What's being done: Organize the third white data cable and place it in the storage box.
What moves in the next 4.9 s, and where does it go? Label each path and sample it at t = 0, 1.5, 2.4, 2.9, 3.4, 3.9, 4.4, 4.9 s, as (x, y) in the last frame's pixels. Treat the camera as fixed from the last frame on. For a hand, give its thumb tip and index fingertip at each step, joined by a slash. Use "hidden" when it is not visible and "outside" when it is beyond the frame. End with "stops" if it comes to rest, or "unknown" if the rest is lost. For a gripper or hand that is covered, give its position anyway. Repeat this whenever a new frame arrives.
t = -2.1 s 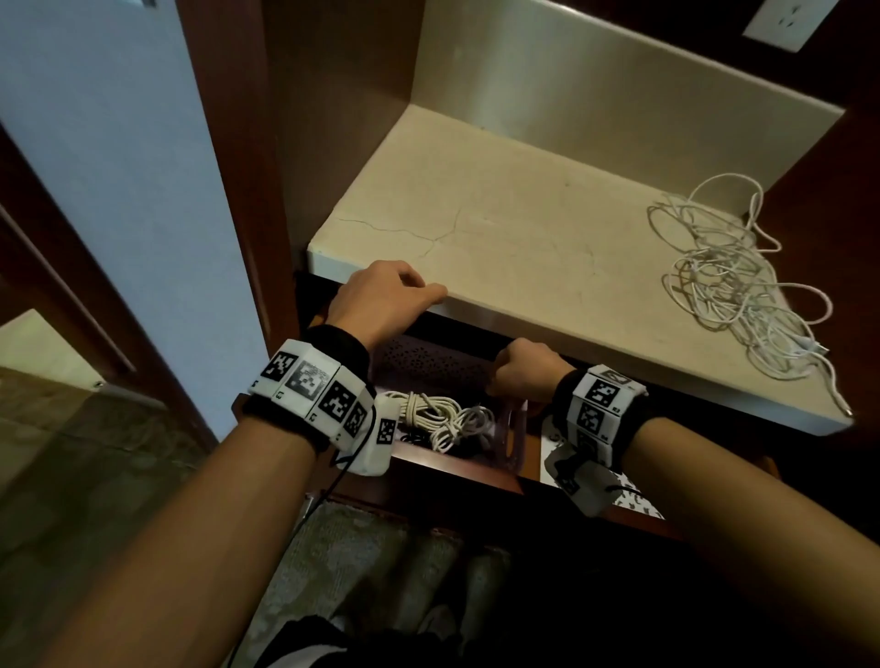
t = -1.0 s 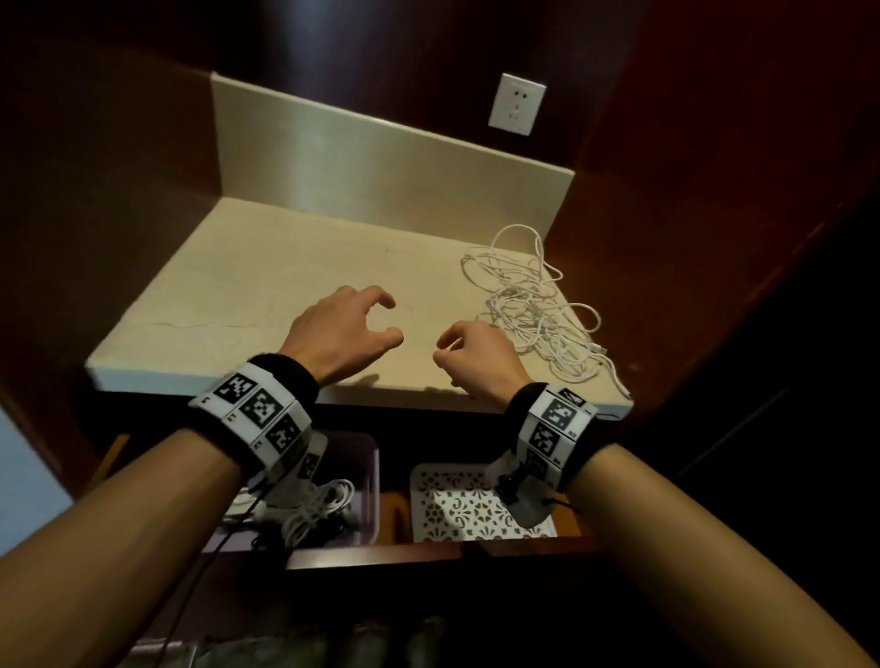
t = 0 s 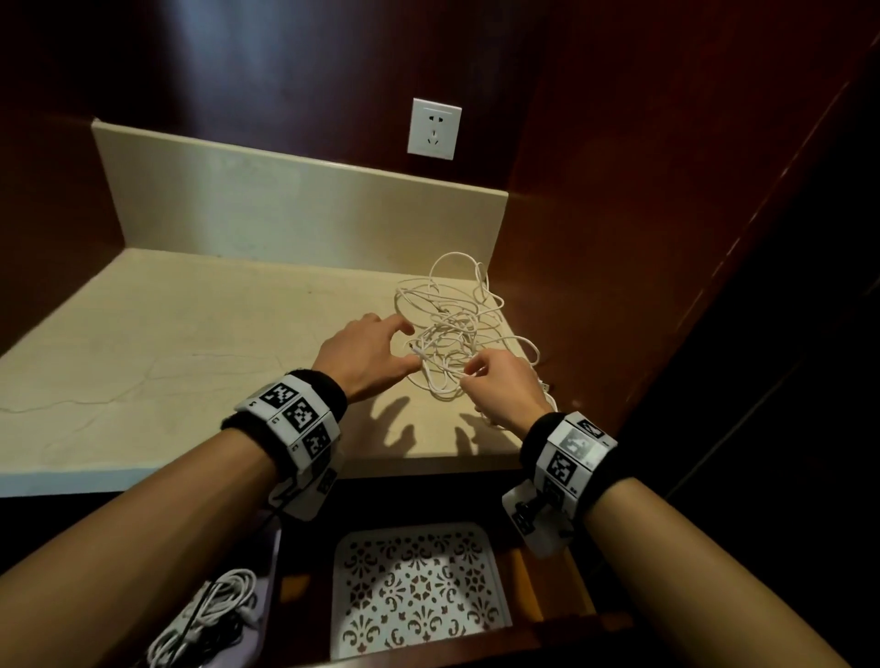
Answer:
white data cable: (447, 351) (425, 342) (389, 336) (354, 306) (337, 296) (321, 309) (304, 311) (286, 320)
left hand: (422, 353)/(412, 327) (401, 338)/(397, 325) (324, 314)/(328, 327) (301, 306)/(323, 283) (281, 286)/(293, 288) (309, 312)/(315, 309) (275, 307)/(288, 300) (229, 294)/(239, 296)
right hand: (467, 380)/(459, 375) (422, 365)/(418, 367) (428, 365)/(431, 382) (364, 308)/(362, 305) (360, 310)/(377, 328) (327, 313)/(333, 327) (327, 321)/(316, 334) (317, 354)/(305, 368)

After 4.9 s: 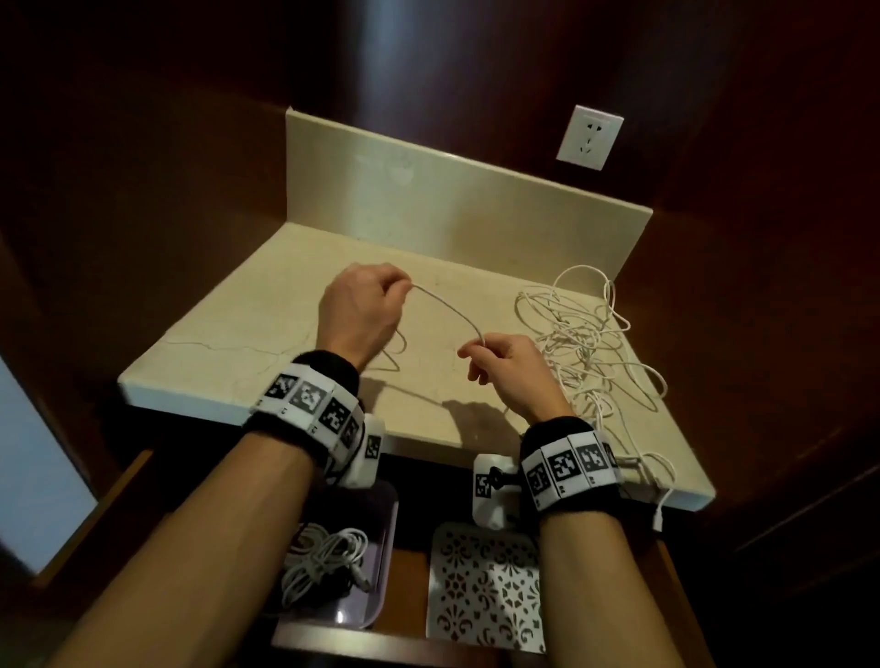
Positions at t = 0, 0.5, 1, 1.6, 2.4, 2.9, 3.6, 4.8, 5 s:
white data cable: (451, 307) (457, 321) (438, 339) (439, 350) (444, 325) (445, 315) (470, 315) (461, 317) (454, 305)
left hand: (407, 275)/(411, 278) (445, 316)/(447, 304) (416, 325)/(415, 322) (416, 327)/(416, 327) (420, 318)/(419, 318) (410, 296)/(416, 289) (453, 302)/(451, 301) (454, 312)/(453, 302) (432, 287)/(432, 288)
right hand: (469, 344)/(456, 356) (461, 338)/(448, 338) (457, 357)/(453, 366) (455, 366)/(451, 373) (467, 335)/(462, 348) (473, 335)/(464, 349) (479, 325)/(475, 329) (466, 315)/(460, 321) (474, 321)/(469, 328)

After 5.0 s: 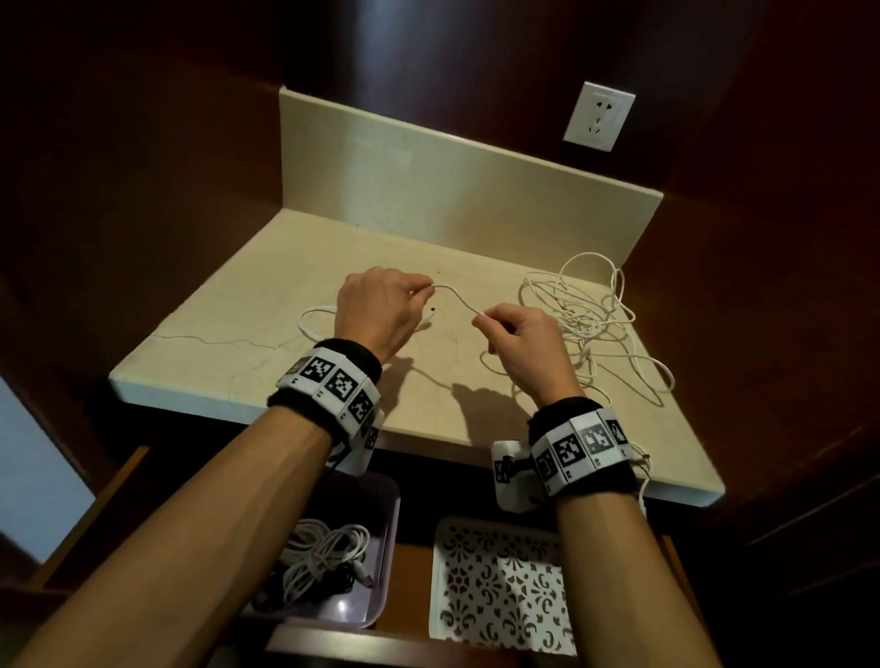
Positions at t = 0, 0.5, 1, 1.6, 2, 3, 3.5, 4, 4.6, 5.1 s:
white data cable: (457, 296) (459, 291) (456, 302) (466, 280) (495, 286) (488, 295) (469, 280) (473, 291) (477, 270) (466, 273)
left hand: (434, 278)/(434, 279) (444, 298)/(444, 247) (431, 286)/(431, 287) (430, 262)/(430, 259) (489, 283)/(488, 284) (482, 293)/(478, 290) (443, 266)/(448, 260) (460, 272)/(461, 274) (460, 271)/(460, 267) (446, 264)/(456, 249)
right hand: (477, 313)/(472, 320) (472, 308)/(466, 316) (480, 312)/(474, 318) (497, 318)/(490, 330) (505, 289)/(498, 285) (489, 292)/(484, 305) (499, 288)/(491, 294) (485, 296)/(486, 301) (486, 275)/(482, 294) (488, 279)/(484, 288)

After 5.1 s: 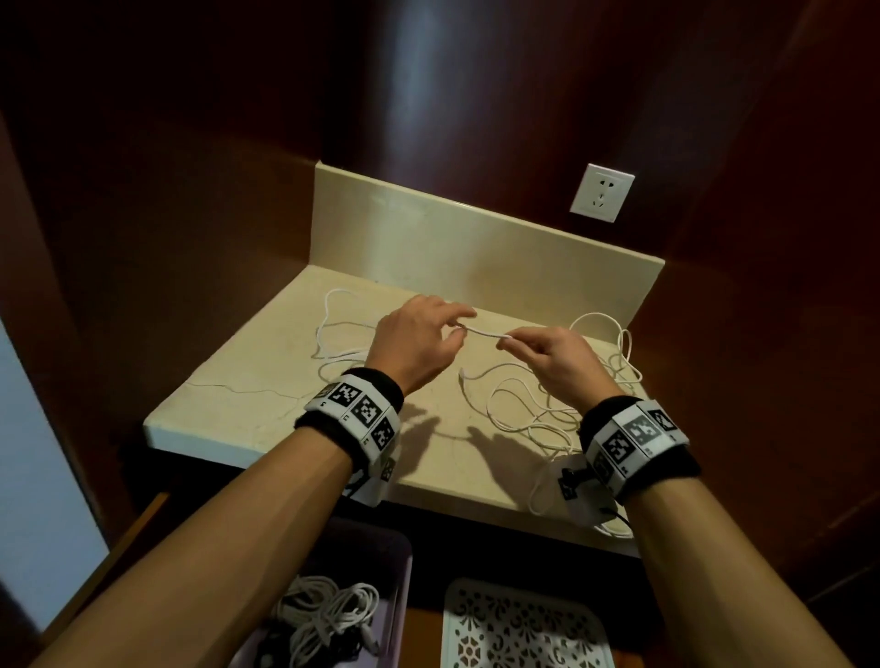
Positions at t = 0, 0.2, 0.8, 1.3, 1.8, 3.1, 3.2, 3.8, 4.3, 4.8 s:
white data cable: (483, 333) (484, 328) (483, 327) (492, 324) (487, 302) (490, 349) (487, 343) (472, 345) (470, 346) (425, 333)
left hand: (465, 325)/(473, 310) (467, 324)/(465, 323) (461, 328)/(465, 305) (468, 320)/(455, 326) (466, 315)/(474, 310) (465, 347)/(473, 345) (446, 345)/(456, 348) (462, 340)/(459, 341) (448, 353)/(453, 342) (407, 335)/(418, 327)
right hand: (504, 339)/(499, 346) (502, 337)/(498, 337) (504, 336)/(498, 336) (513, 336)/(507, 346) (504, 301)/(493, 306) (512, 346)/(504, 361) (523, 342)/(514, 357) (486, 349)/(479, 358) (497, 351)/(488, 362) (434, 372)/(413, 357)

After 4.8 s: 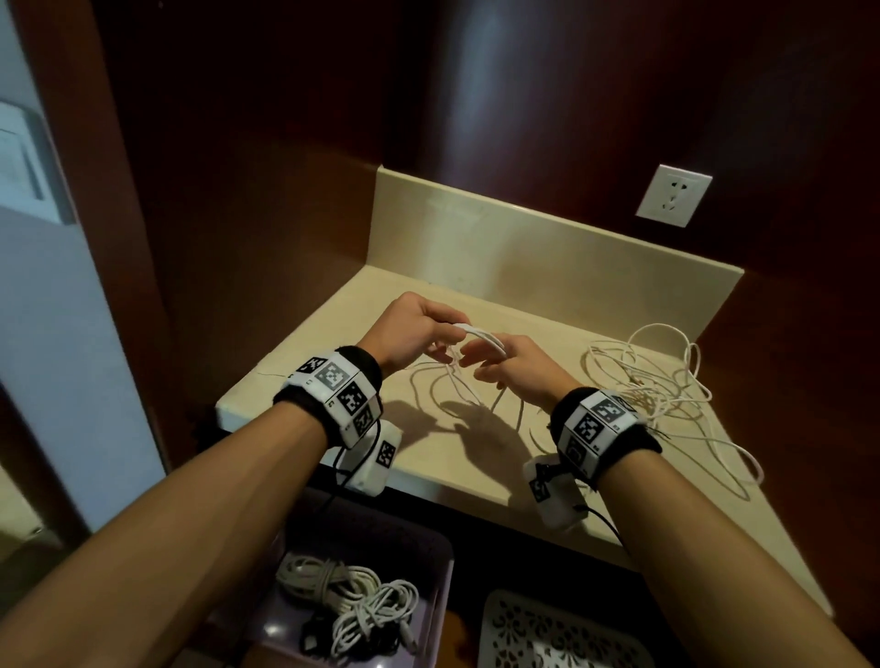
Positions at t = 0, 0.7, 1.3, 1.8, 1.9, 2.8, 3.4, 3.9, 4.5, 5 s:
white data cable: (477, 336) (456, 325) (468, 337) (481, 336) (487, 338) (526, 342) (536, 353) (534, 356) (531, 360) (519, 344)
left hand: (460, 338)/(471, 330) (441, 324)/(450, 315) (427, 320)/(439, 315) (461, 352)/(456, 312) (464, 352)/(465, 307) (509, 378)/(477, 361) (511, 361)/(471, 375) (515, 353)/(483, 366) (513, 355)/(488, 360) (516, 351)/(486, 374)
right hand: (484, 376)/(464, 359) (434, 353)/(425, 340) (478, 361)/(499, 375) (494, 331)/(508, 352) (492, 334)/(505, 351) (524, 348)/(545, 372) (547, 373)/(550, 340) (542, 380)/(541, 343) (529, 375)/(543, 395) (527, 361)/(538, 371)

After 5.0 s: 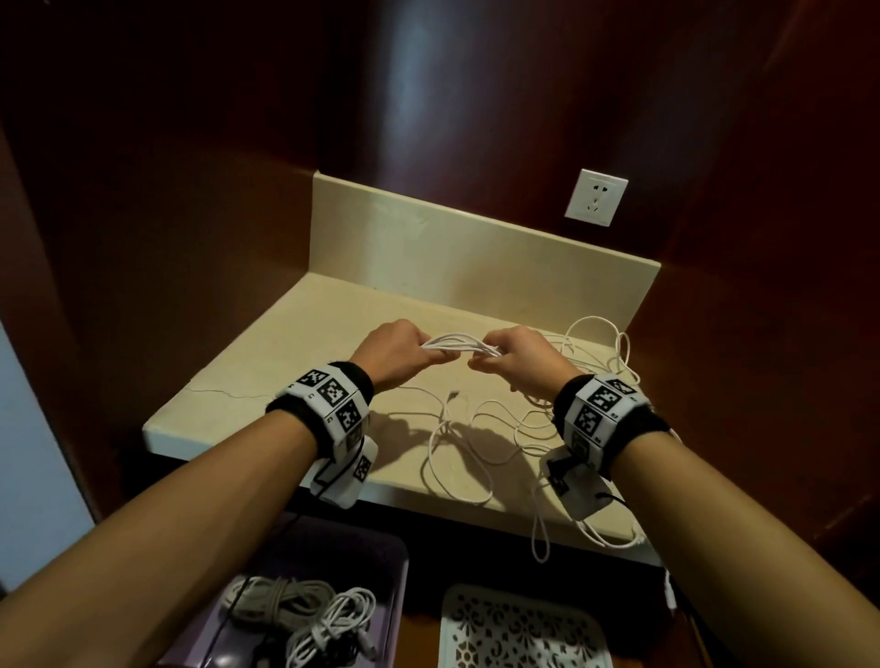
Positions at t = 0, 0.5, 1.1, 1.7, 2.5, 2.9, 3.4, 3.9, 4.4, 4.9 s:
white data cable: (459, 343) (439, 345) (429, 346) (436, 360) (440, 360) (450, 342) (448, 345) (438, 348) (451, 356) (453, 359)
left hand: (456, 350)/(429, 374) (417, 348)/(409, 363) (415, 341)/(397, 365) (425, 367)/(408, 351) (408, 351)/(389, 361) (413, 323)/(404, 336) (418, 330)/(398, 342) (405, 343)/(401, 342) (454, 367)/(443, 368) (432, 353)/(406, 370)
right hand: (468, 359)/(479, 367) (436, 389)/(423, 370) (435, 394)/(437, 396) (437, 380)/(441, 384) (488, 386)/(474, 388) (457, 377)/(443, 365) (461, 372)/(450, 377) (438, 361)/(466, 385) (459, 367)/(488, 383) (443, 369)/(441, 336)

